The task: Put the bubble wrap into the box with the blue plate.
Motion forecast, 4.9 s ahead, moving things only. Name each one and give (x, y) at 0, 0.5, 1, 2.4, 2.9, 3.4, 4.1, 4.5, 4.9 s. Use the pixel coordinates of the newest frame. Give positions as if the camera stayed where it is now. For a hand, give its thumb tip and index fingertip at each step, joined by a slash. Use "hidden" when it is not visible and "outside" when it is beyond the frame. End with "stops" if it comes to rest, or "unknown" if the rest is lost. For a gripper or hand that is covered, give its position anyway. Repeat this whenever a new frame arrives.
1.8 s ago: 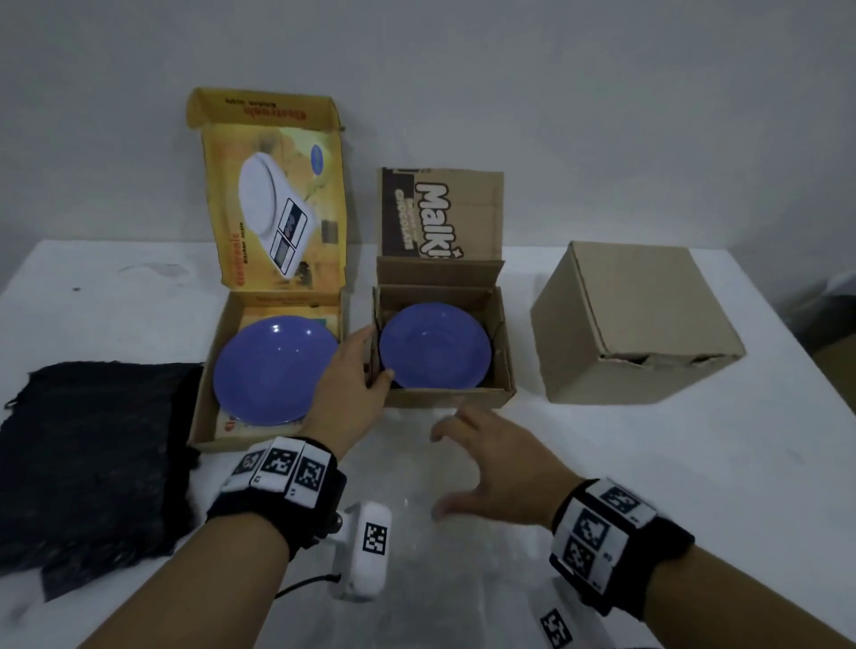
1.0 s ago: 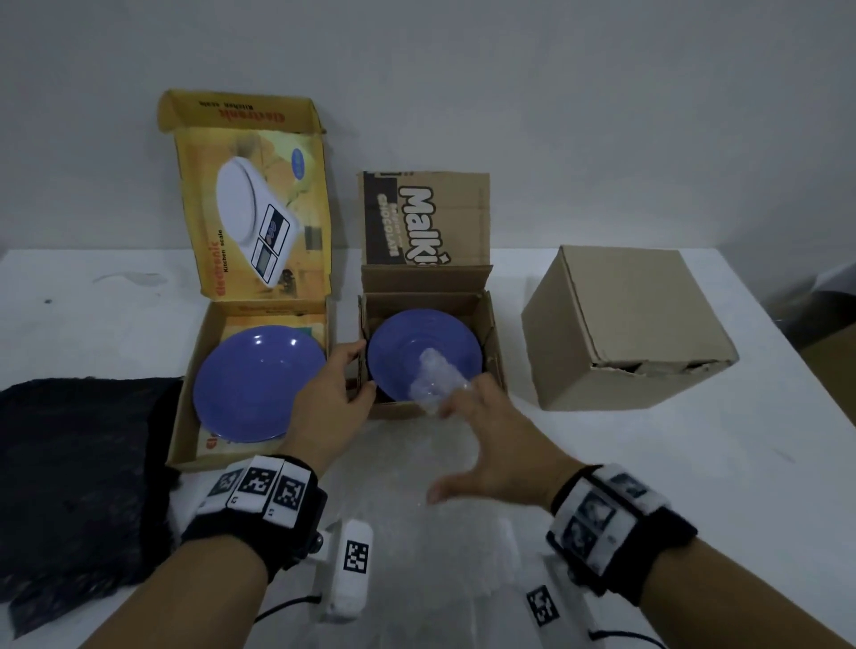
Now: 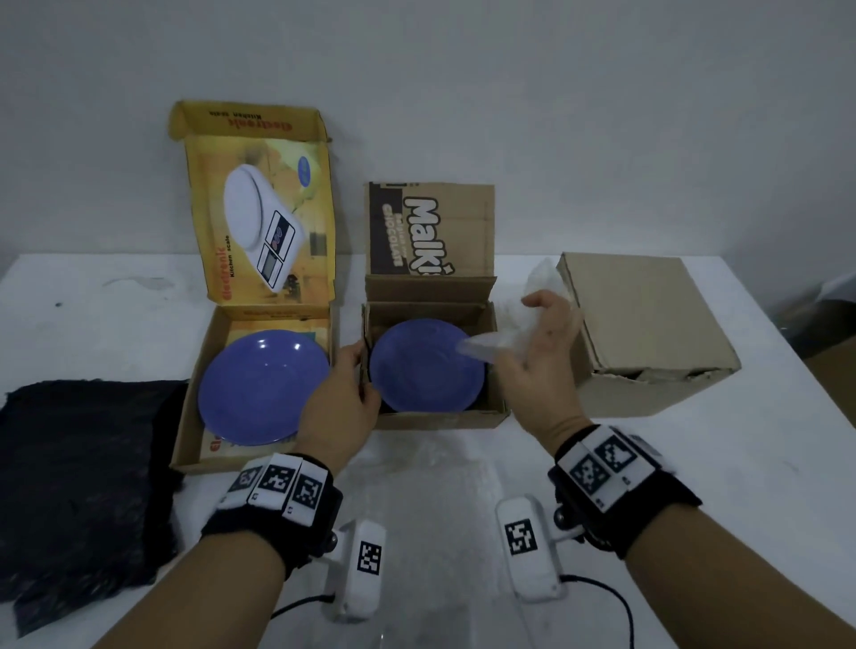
small clear bubble wrap piece: (515, 328) (475, 384) (458, 402) hidden hidden (472, 398) stops
clear bubble wrap sheet: (428, 508) (428, 508) (428, 508) (428, 508) (428, 508) (420, 506) (438, 429) (455, 265) (411, 275)
left hand: (377, 375)/(367, 339) (377, 370)/(389, 338) (386, 367)/(393, 325) (386, 366)/(391, 324) (381, 370)/(391, 332) (372, 366)/(380, 337) (369, 362)/(379, 336) (366, 360)/(377, 338) (373, 362)/(375, 323)
right hand: (505, 350)/(518, 307) (483, 404)/(464, 390) (480, 403)/(457, 403) (488, 395)/(482, 406) (466, 391)/(447, 383) (441, 504)/(442, 496) (461, 453)/(442, 411) (538, 301)/(540, 269) (472, 328)/(455, 308)

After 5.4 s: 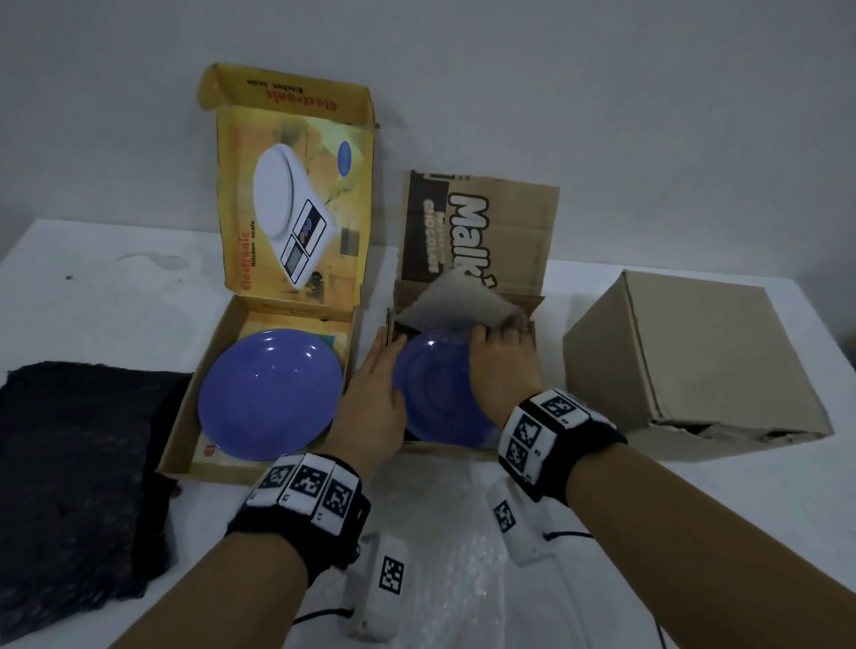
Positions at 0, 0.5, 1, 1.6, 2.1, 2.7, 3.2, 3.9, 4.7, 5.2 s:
clear bubble wrap sheet: (455, 305) (459, 307) (458, 377) (465, 381) (473, 386) (490, 371) stops
clear bubble wrap sheet: (441, 549) (441, 549) (441, 549) (441, 549) (441, 549) (442, 529) (463, 492) (447, 393) (403, 413) (409, 420)
left hand: (403, 375)/(402, 330) (405, 377)/(405, 331) (404, 381)/(404, 327) (447, 387)/(432, 343) (411, 390)/(393, 329) (402, 391)/(383, 338) (401, 389)/(384, 338) (386, 368)/(389, 337) (387, 372)/(385, 327) (387, 372)/(384, 330)
right hand: (485, 350)/(489, 323) (491, 359)/(488, 331) (482, 400)/(462, 391) (480, 376)/(487, 332) (479, 403)/(470, 389) (477, 480)/(459, 470) (485, 477)/(452, 425) (452, 424)/(426, 372) (403, 419)/(408, 386) (404, 400)/(424, 388)

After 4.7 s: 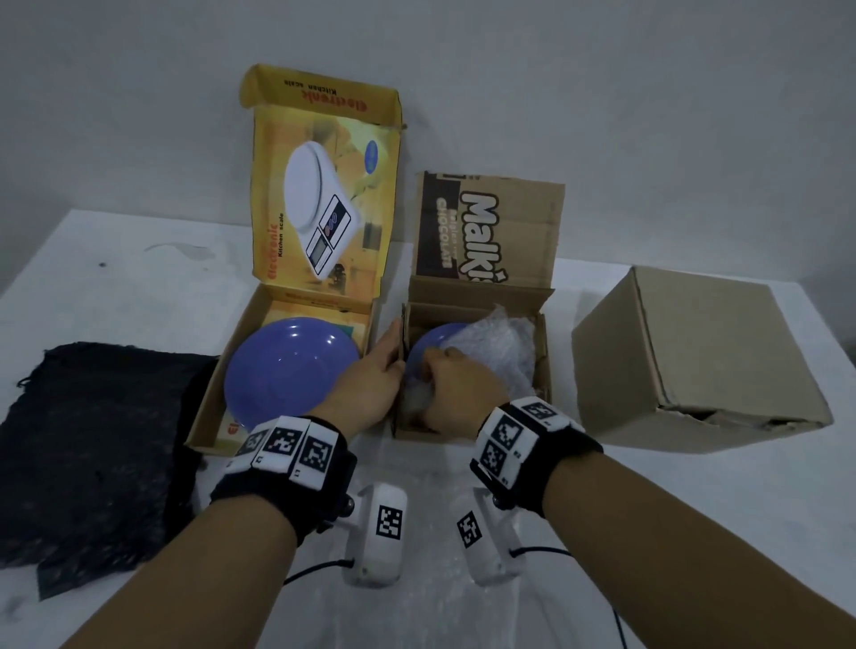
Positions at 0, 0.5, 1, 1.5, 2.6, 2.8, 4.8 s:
clear bubble wrap sheet: (416, 397) (422, 404) (426, 393) (426, 412) stops
clear bubble wrap sheet: (435, 555) (435, 555) (435, 555) (437, 565) (455, 312) (435, 327) (447, 371)
left hand: (401, 357)/(400, 316) (402, 357)/(399, 319) (402, 357)/(397, 318) (418, 368)/(399, 326) (409, 356)/(402, 312) (407, 358)/(398, 310) (397, 376)/(395, 342)
right hand: (416, 403)/(421, 372) (417, 384)/(436, 375) (423, 397)/(457, 345) (441, 576)/(424, 509) (432, 341)/(419, 314) (429, 370)/(419, 344) (449, 388)/(427, 328)

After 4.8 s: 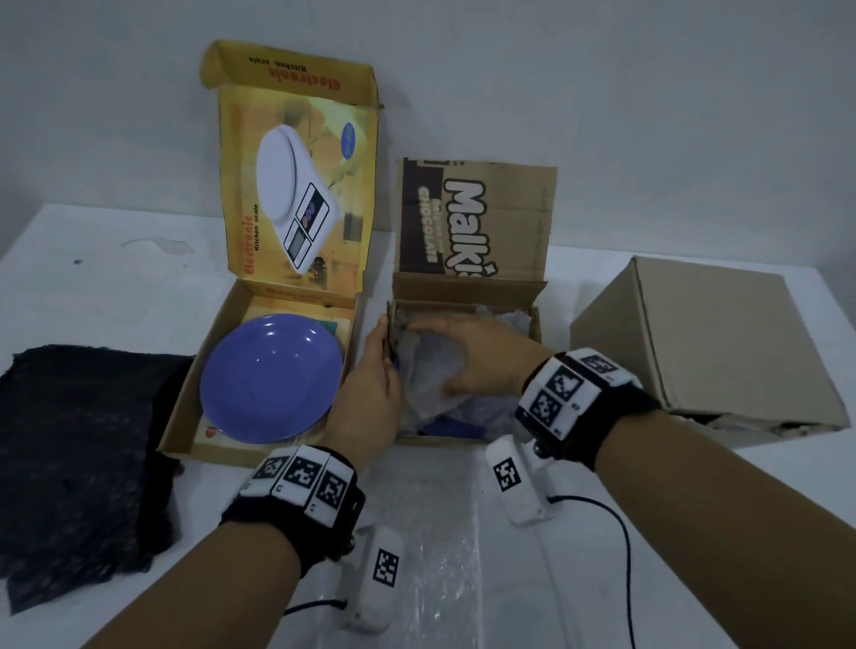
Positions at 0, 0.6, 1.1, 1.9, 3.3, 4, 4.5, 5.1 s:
clear bubble wrap sheet: (428, 542) (428, 542) (416, 554) (449, 368) (467, 370) (465, 374) stops
left hand: (382, 374)/(380, 337) (387, 361)/(385, 318) (389, 367)/(389, 325) (390, 351)/(391, 325) (401, 363)/(404, 315) (399, 366)/(406, 316) (399, 366)/(406, 315) (432, 358)/(403, 304)
right hand: (437, 386)/(414, 323) (412, 490)/(410, 455) (461, 517)/(463, 503) (464, 379)/(504, 271) (525, 375)/(547, 315) (511, 374)/(503, 364) (495, 417)/(500, 342) (489, 428)/(497, 349)

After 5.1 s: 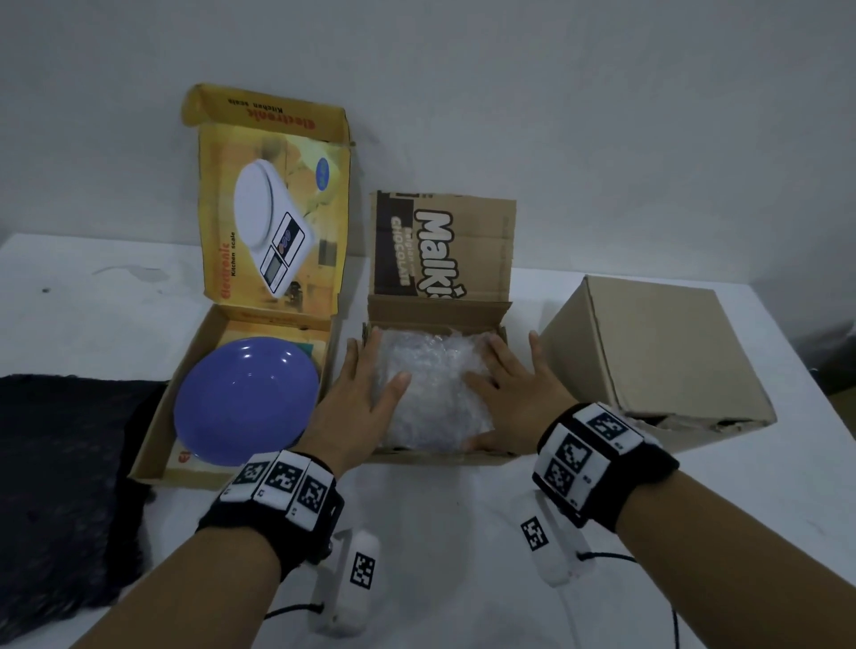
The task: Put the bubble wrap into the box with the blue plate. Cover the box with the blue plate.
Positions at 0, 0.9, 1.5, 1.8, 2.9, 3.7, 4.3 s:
left hand: (405, 375)/(377, 325) (400, 380)/(371, 322) (376, 358)/(364, 327) (357, 327)/(399, 337) (398, 388)/(375, 327) (401, 393)/(379, 338) (412, 384)/(387, 332)
right hand: (461, 441)/(467, 366) (409, 434)/(427, 346) (543, 285)/(494, 306) (504, 355)/(491, 350) (464, 453)/(495, 467) (436, 464)/(523, 405) (432, 460)/(464, 367)

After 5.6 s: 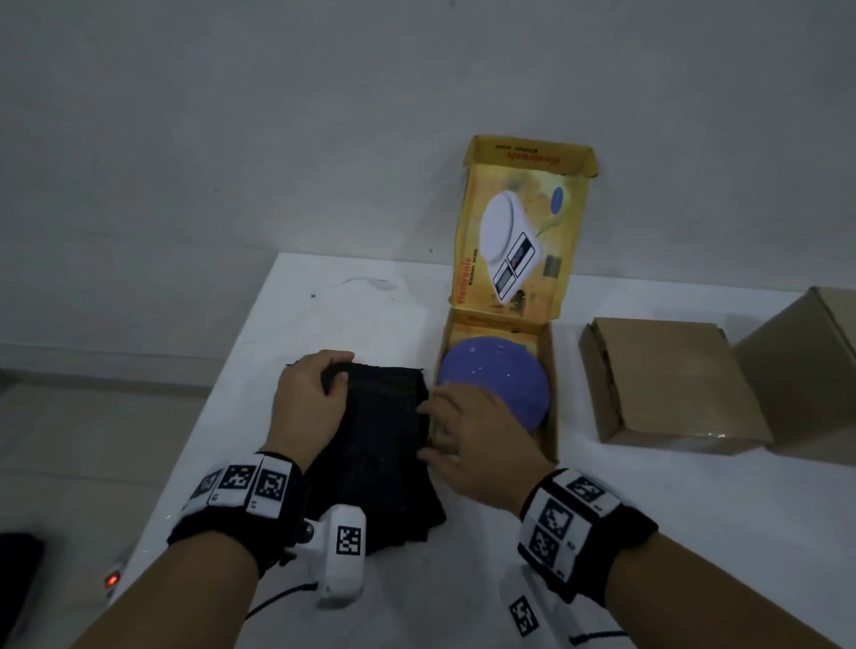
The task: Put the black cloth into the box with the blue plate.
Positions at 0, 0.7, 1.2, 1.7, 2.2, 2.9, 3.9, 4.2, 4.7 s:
stack of black cloth sheets: (372, 452) (353, 440) (372, 494) (377, 510) (388, 503) stops
black cloth piece: hidden (373, 398) (393, 406) (481, 392) (517, 424) (513, 440) (524, 433) hidden hidden
black cloth piece: hidden hidden hidden (416, 494) (416, 494) (416, 494) (425, 492) (510, 418) (468, 406)
left hand: (342, 373)/(353, 357) (348, 374)/(338, 364) (375, 415)/(372, 415) (396, 379)/(386, 379) (444, 396)/(447, 360) (435, 395)/(444, 358) (419, 386)/(442, 359) (428, 382)/(443, 359) (433, 393)/(444, 360)
right hand: (421, 450)/(420, 413) (410, 403)/(410, 399) (437, 462)/(399, 446) (517, 392)/(508, 376) (526, 464)/(514, 462) (531, 433)/(517, 438) (462, 481)/(463, 473) (554, 404)/(556, 397) (486, 458)/(476, 455)

